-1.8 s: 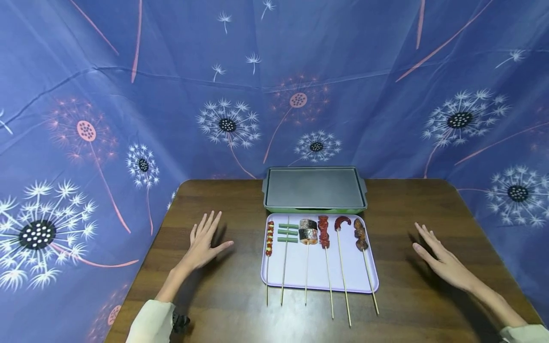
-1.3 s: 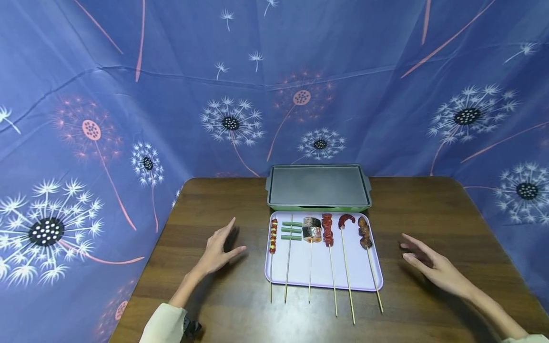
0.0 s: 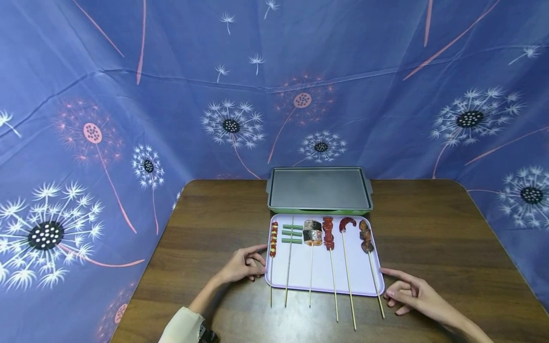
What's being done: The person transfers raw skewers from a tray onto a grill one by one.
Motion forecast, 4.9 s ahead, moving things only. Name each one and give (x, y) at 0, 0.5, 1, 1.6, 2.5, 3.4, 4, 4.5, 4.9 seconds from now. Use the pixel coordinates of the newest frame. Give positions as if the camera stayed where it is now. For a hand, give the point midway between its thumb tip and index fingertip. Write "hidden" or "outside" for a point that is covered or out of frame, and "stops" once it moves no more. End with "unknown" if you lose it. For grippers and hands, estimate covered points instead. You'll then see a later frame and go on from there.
brown meat skewer: (367, 245) (367, 245) (367, 245) (367, 242) (390, 234) (396, 207) (371, 199) (361, 192) (359, 187)
right hand: (393, 286) (387, 295) (384, 295) (388, 295) (408, 290) (411, 259) (393, 249) (382, 237) (376, 225)

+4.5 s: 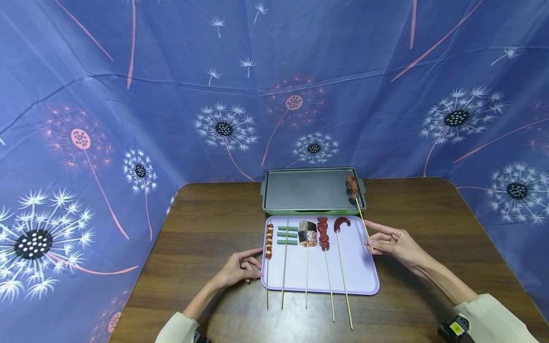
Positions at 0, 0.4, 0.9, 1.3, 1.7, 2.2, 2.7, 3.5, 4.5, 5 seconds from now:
right hand: (375, 235) (370, 224) (365, 223) (366, 225) (373, 238) (383, 270) (378, 296) (358, 300) (356, 304) (357, 309)

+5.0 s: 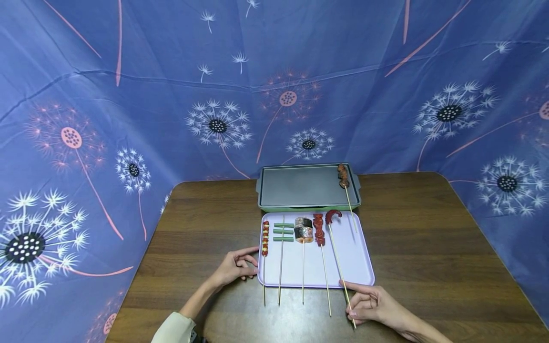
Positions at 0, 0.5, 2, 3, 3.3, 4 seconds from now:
curved red sausage skewer: (329, 220) (327, 213) (325, 177) stops
right hand: (352, 303) (352, 296) (341, 237) (337, 229) (338, 229) (352, 254)

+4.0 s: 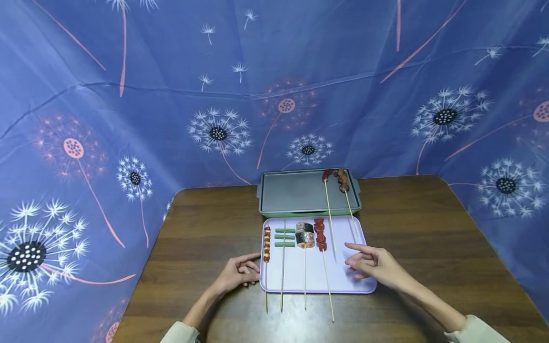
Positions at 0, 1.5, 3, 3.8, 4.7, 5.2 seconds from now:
red meat chunk skewer: (321, 239) (321, 239) (321, 239) (308, 235) (307, 217) (312, 201)
right hand: (354, 257) (341, 297) (342, 303) (332, 301) (322, 280) (324, 259)

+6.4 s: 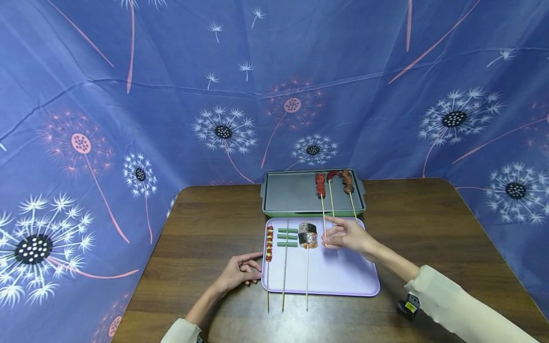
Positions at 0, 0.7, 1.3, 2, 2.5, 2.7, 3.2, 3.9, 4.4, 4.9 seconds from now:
right hand: (330, 230) (334, 230) (338, 235) (341, 272) (327, 287) (323, 286) (315, 291) (314, 289) stops

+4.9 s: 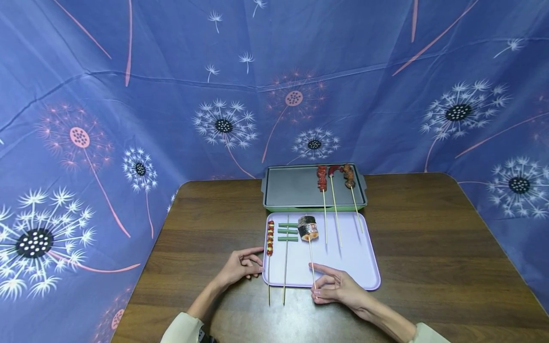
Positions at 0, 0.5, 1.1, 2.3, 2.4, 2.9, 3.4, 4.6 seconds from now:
silver-skinned fish skewer: (308, 230) (300, 229) (298, 216) (306, 187) (307, 185) (308, 181) stops
right hand: (319, 282) (317, 287) (313, 273) (313, 221) (313, 219) (314, 219) (313, 221) (390, 255)

